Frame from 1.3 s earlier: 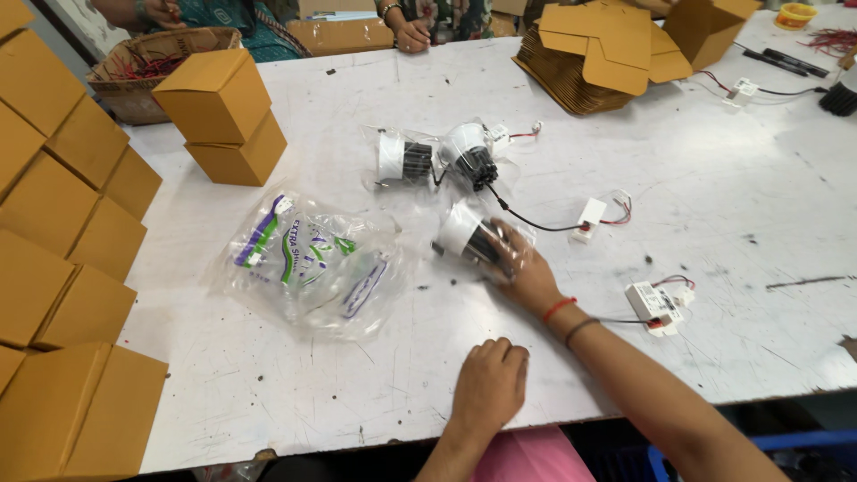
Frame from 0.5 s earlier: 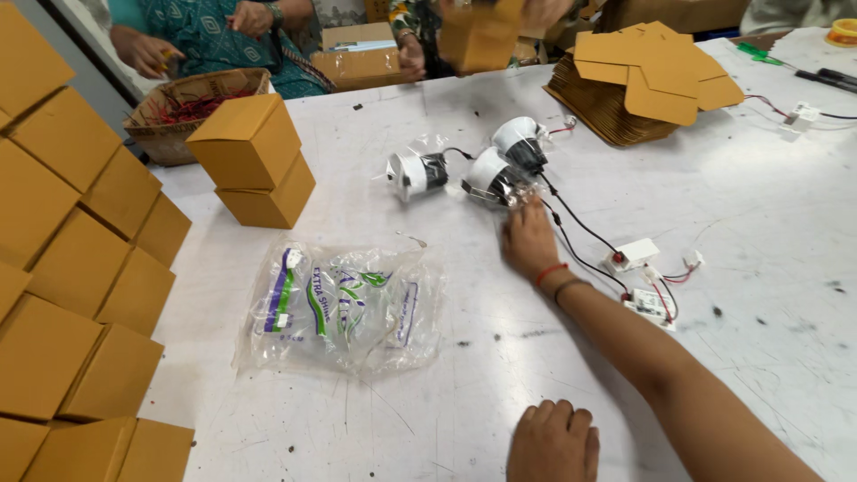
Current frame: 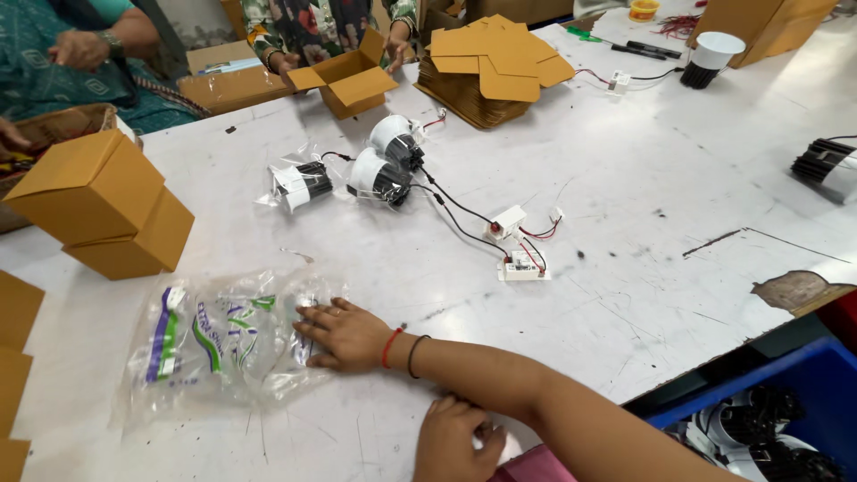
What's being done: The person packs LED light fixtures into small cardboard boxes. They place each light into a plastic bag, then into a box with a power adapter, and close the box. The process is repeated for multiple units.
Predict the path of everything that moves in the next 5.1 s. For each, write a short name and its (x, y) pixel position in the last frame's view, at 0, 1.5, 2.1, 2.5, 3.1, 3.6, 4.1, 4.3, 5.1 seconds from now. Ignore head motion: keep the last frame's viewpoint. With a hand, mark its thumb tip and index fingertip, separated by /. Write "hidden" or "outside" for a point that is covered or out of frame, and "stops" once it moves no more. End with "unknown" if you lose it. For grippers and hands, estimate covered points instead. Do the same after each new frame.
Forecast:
white and black LED downlight with wired driver: (710, 59) (710, 59) (710, 59) (710, 59) (710, 59) (710, 59) (723, 45) (705, 38) (716, 91)
clear plastic bag: hidden (391, 379) (429, 398) (372, 375) (456, 285) (451, 288) (446, 291) (459, 283) (428, 369)
plastic packet with purple and green print: (230, 341) (240, 323) stops
left hand: (502, 432)/(495, 424) (435, 375)/(420, 347) (410, 384)/(397, 393) (419, 400)/(426, 372) (497, 311)/(506, 298) unknown
right hand: (310, 362)/(299, 324) (443, 358)/(461, 371) (459, 346)/(471, 353) (558, 274)/(564, 257) (607, 123)/(621, 113) (609, 92)/(634, 66) (624, 119)/(642, 91) (625, 146)/(635, 115) (635, 212)/(655, 177)

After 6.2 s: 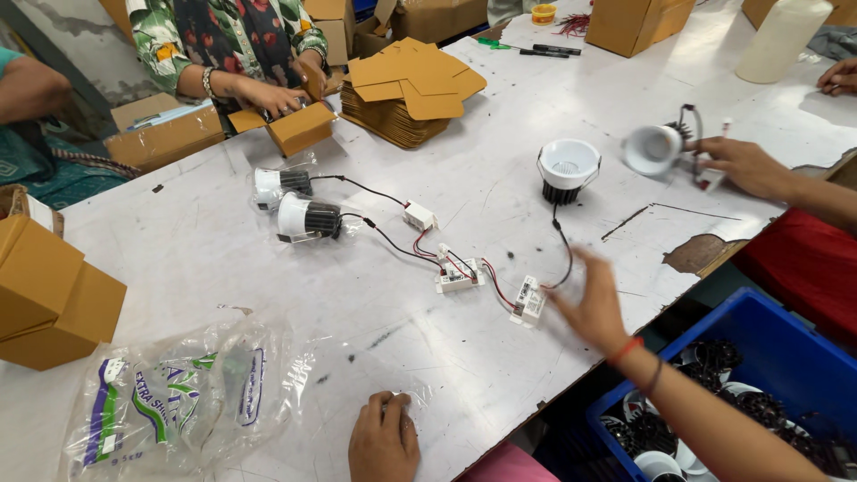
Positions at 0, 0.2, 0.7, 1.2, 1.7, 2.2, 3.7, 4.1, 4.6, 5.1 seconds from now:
white and black LED downlight with wired driver: (566, 170) (566, 170) (572, 219) (421, 417) (381, 447) (392, 429) (365, 370) (369, 386) (372, 379) (356, 372)
clear plastic bag: (362, 388) (363, 382) (321, 424) (312, 440) (287, 456) (296, 470) (347, 365) (353, 377) (356, 374) (348, 373)
left hand: (404, 417)/(403, 398) (402, 415)/(388, 389) (383, 419)/(377, 392) (365, 418)/(364, 397) (327, 432)/(327, 424) (327, 421)/(328, 413) (381, 445)/(364, 441) (340, 427)/(312, 431) (334, 433)/(329, 442) (339, 431)/(338, 438)
right hand: (544, 288)/(576, 248) (548, 209)/(613, 178) (584, 226)/(560, 215) (440, 457)/(433, 380) (408, 472)/(384, 413) (414, 460)/(409, 390) (383, 381)/(384, 344) (398, 373)/(392, 368) (405, 370)/(395, 373) (386, 368)/(383, 364)

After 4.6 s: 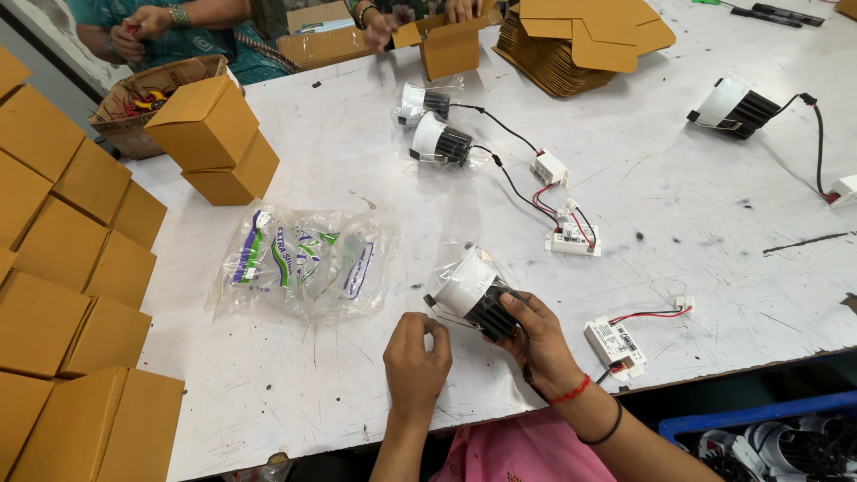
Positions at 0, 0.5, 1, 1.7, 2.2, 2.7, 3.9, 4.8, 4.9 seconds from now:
white and black LED downlight with wired driver: (478, 293) (466, 282) (444, 296) (399, 298) (433, 286) (402, 311) (430, 250) (411, 173) (402, 159)
clear plastic bag: (466, 284) (459, 280) (440, 293) (397, 296) (429, 284) (395, 309) (428, 250) (408, 170) (399, 156)
left hand: (434, 324)/(430, 328) (439, 324)/(438, 328) (455, 315)/(424, 305) (439, 312)/(437, 304) (447, 325)/(442, 321) (422, 301)/(416, 291) (500, 335)/(495, 307) (436, 278)/(419, 259) (443, 297)/(426, 273)
right hand: (510, 296)/(498, 298) (494, 288)/(488, 286) (454, 327)/(470, 282) (435, 343)/(424, 306) (456, 312)/(461, 275) (436, 352)/(431, 318) (473, 282)/(473, 233) (419, 236)/(411, 207) (419, 216)/(407, 192)

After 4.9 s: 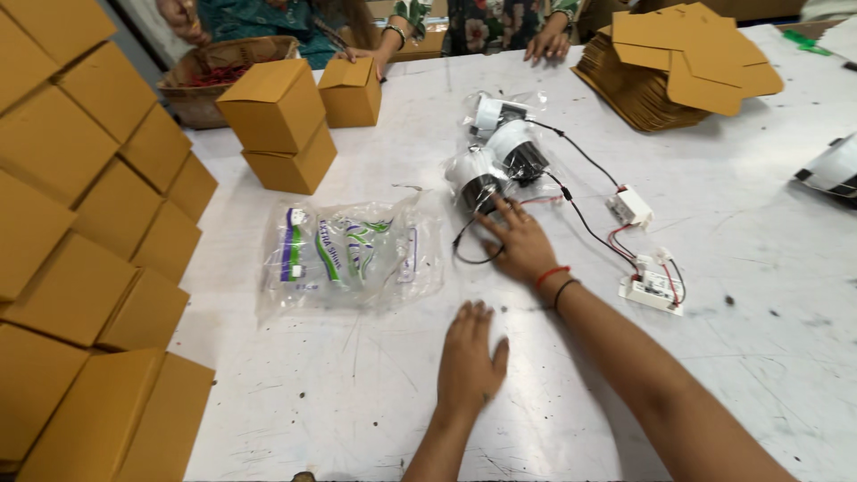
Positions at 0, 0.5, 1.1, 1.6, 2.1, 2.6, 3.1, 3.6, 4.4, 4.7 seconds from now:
clear plastic bag: hidden hidden hidden (432, 342) (435, 339) (460, 342) (489, 410) (501, 417) (495, 366) (500, 360)
plastic packet with purple and green print: (351, 250) (351, 250) (382, 313) (382, 314) (376, 311) stops
small brown cardboard box: (273, 104) (273, 104) (273, 104) (273, 104) (273, 104) (273, 104) (273, 104) (273, 104) (145, 283) (3, 354)
left hand: (502, 337)/(485, 308) (451, 319)/(433, 287) (527, 453)/(514, 448) (517, 416)/(509, 410) (486, 390)/(468, 360) (463, 364)/(435, 345) (574, 409)/(542, 359) (554, 405)/(526, 362) (171, 310)/(98, 309) (61, 413)/outside
right hand: (483, 244)/(475, 216) (534, 278)/(531, 246) (443, 369)/(428, 354) (450, 348)/(442, 340) (455, 344)/(452, 334) (512, 318)/(508, 326) (566, 383)/(561, 395) (561, 389)/(558, 393) (552, 332)/(550, 339) (556, 330)/(552, 335)

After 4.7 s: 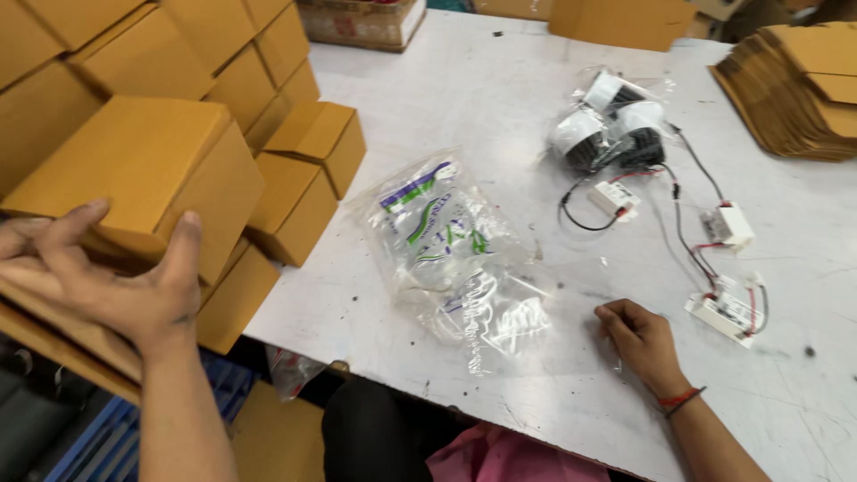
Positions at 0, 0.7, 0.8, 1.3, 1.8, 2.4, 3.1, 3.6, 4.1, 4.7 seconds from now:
clear plastic bag: (538, 324) (533, 319) (532, 320) (531, 320) (532, 324) (530, 320) (546, 322) (537, 332) (539, 339) (553, 354)
small brown cardboard box: (147, 181) (136, 259) (145, 244) (158, 239) (154, 242) (174, 234) stops
small brown cardboard box: (321, 145) (321, 145) (321, 145) (321, 145) (321, 145) (321, 145) (329, 146) (308, 78) (276, 160) (255, 156)
left hand: (184, 239)/(121, 226) (175, 297)/(69, 322) (184, 282)/(86, 304) (203, 285)/(79, 300) (197, 285)/(82, 291) (299, 263)/(246, 238) (350, 147)/(308, 116) (312, 94)/(274, 30) (284, 163)/(249, 102) (549, 337)/(554, 312)
right hand: (604, 311)/(598, 315) (596, 310)/(593, 316) (596, 311)/(592, 316) (597, 312)/(592, 317) (596, 314)/(591, 317) (593, 313)/(589, 318) (601, 322)/(598, 329) (603, 333)/(601, 338) (603, 327)/(600, 331) (604, 321)/(594, 321)

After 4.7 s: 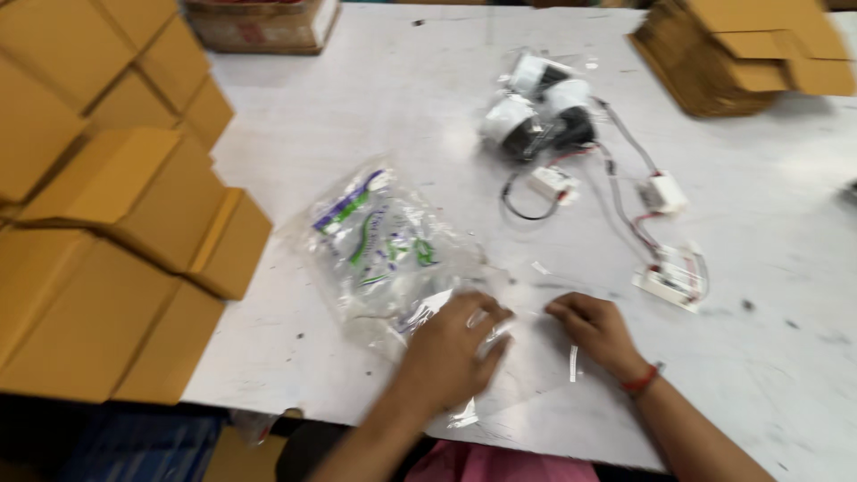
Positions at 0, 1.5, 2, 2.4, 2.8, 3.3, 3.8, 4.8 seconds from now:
white and black LED downlight with wired driver: hidden outside outside outside outside (799, 221) (680, 396) (595, 403)
clear plastic bag: (512, 355) (488, 342) (495, 322) (488, 341) (494, 330) (487, 331) (488, 339) (458, 339)
left hand: (502, 343)/(505, 316) (520, 342)/(512, 358) (473, 321)/(462, 324) (504, 348)/(523, 318) (515, 351)/(523, 339) (509, 333)/(523, 311) (539, 331)/(538, 318) (506, 325)/(498, 322)
right hand: (558, 310)/(549, 311) (529, 363)/(535, 352) (561, 306)/(573, 314) (625, 277)/(638, 271) (841, 183)/outside (775, 257)/(830, 215) (623, 414)/(656, 363) (562, 404)/(555, 336)

